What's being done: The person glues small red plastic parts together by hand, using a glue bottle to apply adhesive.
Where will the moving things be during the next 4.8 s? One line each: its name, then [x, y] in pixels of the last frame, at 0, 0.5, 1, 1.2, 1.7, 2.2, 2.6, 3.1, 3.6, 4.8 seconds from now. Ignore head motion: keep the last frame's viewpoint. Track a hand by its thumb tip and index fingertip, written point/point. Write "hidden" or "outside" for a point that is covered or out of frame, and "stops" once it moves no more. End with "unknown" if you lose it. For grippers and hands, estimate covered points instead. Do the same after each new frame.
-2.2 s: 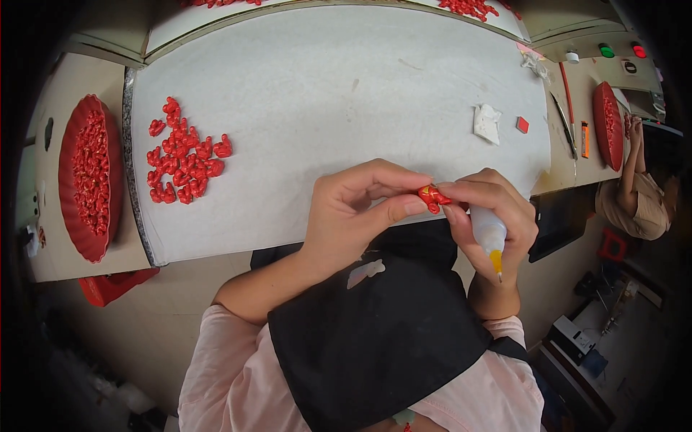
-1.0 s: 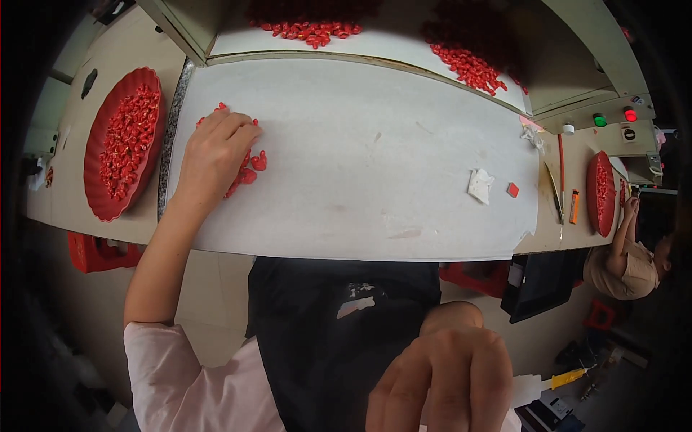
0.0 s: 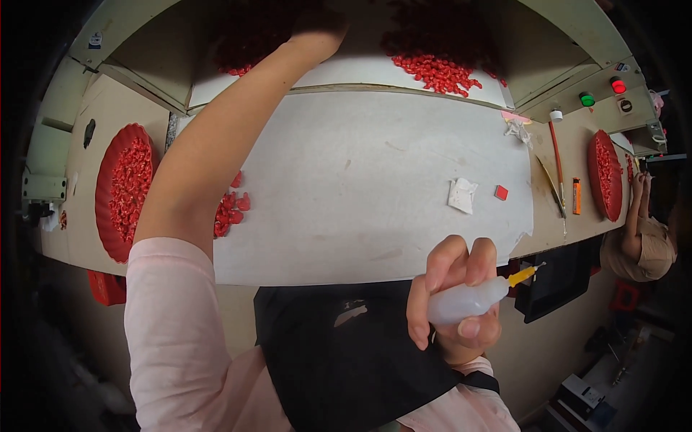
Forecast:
glue bottle with yellow nozzle: [467, 301] [463, 254] [490, 280] [485, 275] [451, 312] [437, 312] [437, 311] [440, 311] [437, 307] [487, 191]
red plastic figurine: hidden [367, 209] [386, 235] [394, 249] [392, 252] [390, 254] [391, 255] [391, 254] [390, 253] [372, 232]
left hand: [335, 33]/[331, 31] [366, 214]/[381, 203] [380, 242]/[393, 224] [383, 252]/[398, 229] [379, 250]/[399, 236] [378, 253]/[398, 238] [378, 253]/[398, 238] [378, 253]/[397, 237] [378, 253]/[395, 235] [358, 232]/[376, 215]
right hand: [474, 332]/[478, 277] [452, 271]/[460, 209] [472, 294]/[504, 263] [484, 301]/[499, 255] [413, 333]/[466, 300] [396, 326]/[450, 303] [401, 337]/[452, 298] [403, 337]/[454, 298] [401, 336]/[452, 294] [461, 199]/[491, 173]

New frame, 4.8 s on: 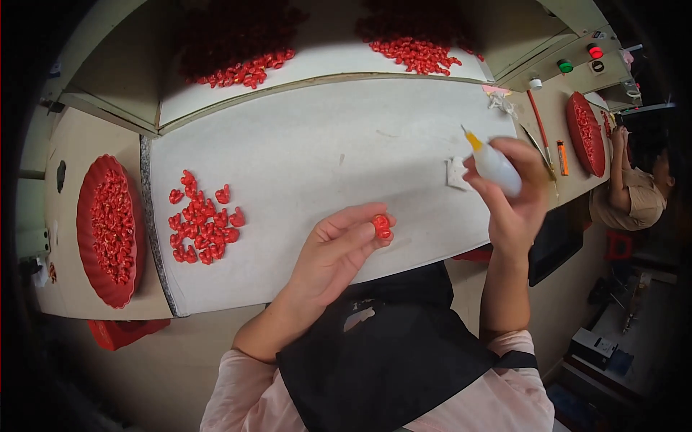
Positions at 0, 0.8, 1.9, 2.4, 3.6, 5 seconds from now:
glue bottle with yellow nozzle: [494, 167] [364, 35] [477, 229] [470, 237] [462, 244] [450, 271]
red plastic figurine: [382, 227] [372, 210] [407, 232] [409, 236] [409, 234] [403, 240]
left hand: [367, 230]/[382, 208] [361, 214]/[372, 192] [399, 236]/[405, 215] [401, 241]/[405, 224] [401, 240]/[404, 225] [399, 243]/[404, 230]
right hand: [470, 179]/[495, 149] [379, 39]/[371, 28] [437, 226]/[442, 218] [426, 232]/[433, 226] [420, 234]/[427, 225] [423, 249]/[423, 234]

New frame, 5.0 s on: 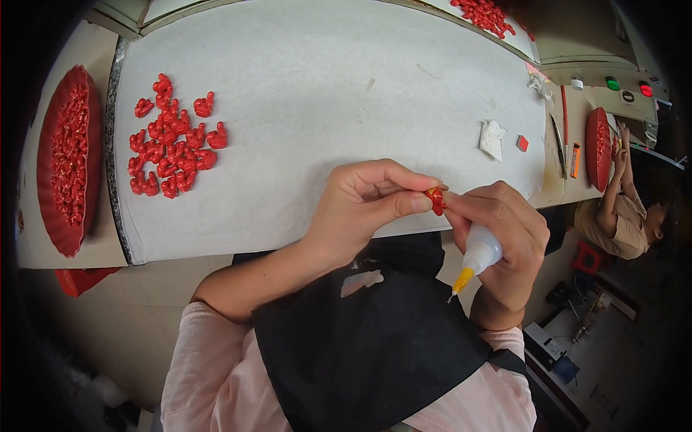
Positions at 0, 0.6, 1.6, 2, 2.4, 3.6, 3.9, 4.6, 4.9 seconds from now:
glue bottle with yellow nozzle: [481, 248] [470, 260] [474, 215] [532, 215] [517, 221] [485, 211] [483, 203] [494, 201] [476, 216]
red plastic figurine: [435, 200] [430, 199] [425, 182] [434, 182] [440, 192] [269, 136] [236, 129] stops
red plastic figurine: hidden hidden hidden hidden hidden hidden hidden [411, 67] [428, 189]
left hand: [423, 201]/[433, 187] [420, 199]/[430, 178] [417, 191]/[424, 157] [409, 181]/[436, 154] [424, 197]/[430, 150] [238, 137]/[250, 118] [270, 66]/[280, 49] [403, 75]/[416, 69] [423, 198]/[433, 187]
right hand: [450, 214]/[460, 198] [450, 217]/[458, 196] [448, 204]/[449, 183] [481, 192]/[497, 170] [472, 200]/[486, 183] [452, 194]/[461, 172] [452, 190]/[461, 167] [476, 209]/[505, 177] [470, 232]/[491, 188]

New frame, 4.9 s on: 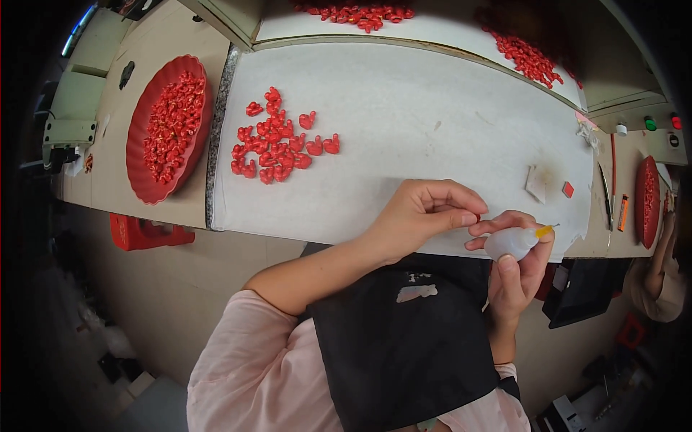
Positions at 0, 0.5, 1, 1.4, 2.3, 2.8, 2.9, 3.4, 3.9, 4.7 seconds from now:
glue bottle with yellow nozzle: [512, 243] [556, 284] [517, 298] [514, 297] [518, 296] [518, 297] [517, 297] [533, 297] [527, 60] [555, 147]
red plastic figurine: [477, 217] [466, 219] [470, 230] [471, 230] [470, 231] [469, 231] [469, 231] [471, 224] [458, 210] [458, 205]
left hand: [471, 223]/[481, 216] [455, 215]/[471, 203] [459, 223]/[475, 213] stops
right hand: [505, 256]/[528, 220] [544, 294]/[570, 264] [476, 314]/[533, 290] [473, 311]/[528, 286] [479, 315]/[534, 286] [477, 316]/[533, 287] [476, 317]/[534, 287] [493, 310]/[551, 286] [513, 62]/[519, 53] [520, 136]/[522, 122]

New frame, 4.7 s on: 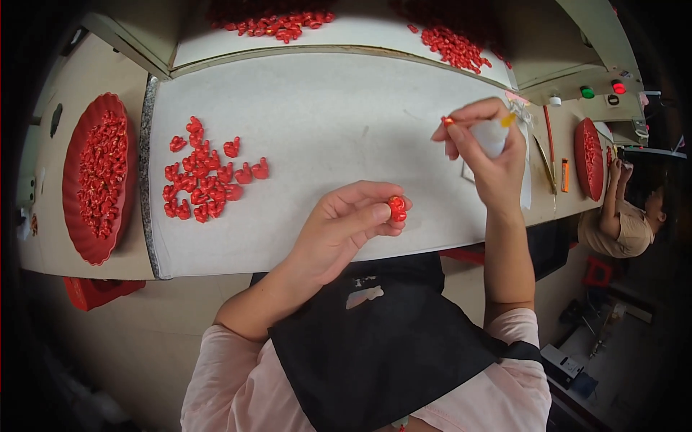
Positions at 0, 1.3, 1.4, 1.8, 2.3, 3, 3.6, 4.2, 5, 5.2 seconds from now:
glue bottle with yellow nozzle: [490, 134] [467, 251] [465, 249] [460, 242] [446, 280] [443, 291] [490, 178] [469, 255] [503, 208] [500, 211]
red plastic figurine: [397, 208] [419, 224] [417, 223] [414, 217] [414, 233] [415, 238] [416, 227] [409, 220] [399, 209] [405, 213]
tiny red plastic part: [447, 121] [427, 225] [424, 224] hidden hidden hidden hidden hidden hidden hidden
folded white tissue: [467, 171] [467, 171] [467, 171] [467, 171] [467, 171] [467, 171] [472, 164] [425, 222] [462, 167] [462, 167]
left hand: [381, 208]/[398, 190] [408, 229]/[415, 212] [406, 227]/[414, 211] [403, 222]/[409, 207] [403, 235]/[410, 223] [401, 239]/[411, 213] [402, 232]/[404, 201] [401, 229]/[405, 195] [384, 209]/[411, 184] [388, 214]/[409, 186]
right hand: [451, 128]/[452, 114] [431, 234]/[437, 219] [430, 232]/[434, 217] [426, 229]/[429, 213] [428, 251]/[430, 231] [428, 251]/[432, 241] [481, 175]/[484, 161] [440, 234]/[434, 218] [474, 195]/[480, 179] [472, 200]/[478, 183]

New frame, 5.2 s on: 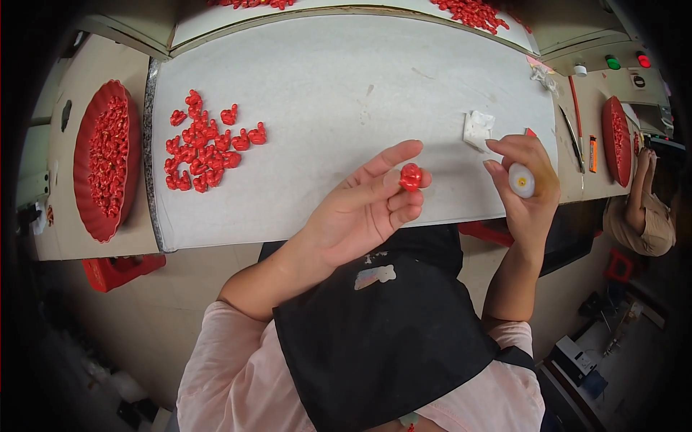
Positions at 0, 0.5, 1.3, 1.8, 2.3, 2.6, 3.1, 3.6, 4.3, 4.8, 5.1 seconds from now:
glue bottle with yellow nozzle: [521, 180] [482, 205] [500, 193] [499, 190] [487, 184] [496, 181] [503, 188] [538, 228] [488, 269] stops
red plastic figurine: [411, 177] [424, 194] [285, 108] [242, 108] stops
red plastic figurine: hidden hidden hidden hidden hidden hidden [373, 41] [406, 172] [424, 193] stops
left hand: [390, 177]/[417, 148] [408, 202]/[405, 186] [283, 121]/[291, 90] [239, 117]/[250, 90] outside outside [377, 49]/[387, 31] [390, 167]/[407, 145] [407, 188]/[431, 170] stops
right hand: [490, 167]/[496, 147] [437, 202]/[446, 187] [461, 185]/[473, 161] [463, 183]/[473, 163] [481, 199]/[496, 159] [488, 191]/[502, 162] [501, 201]/[506, 159] [530, 251]/[551, 211] [446, 294]/[507, 260] stops

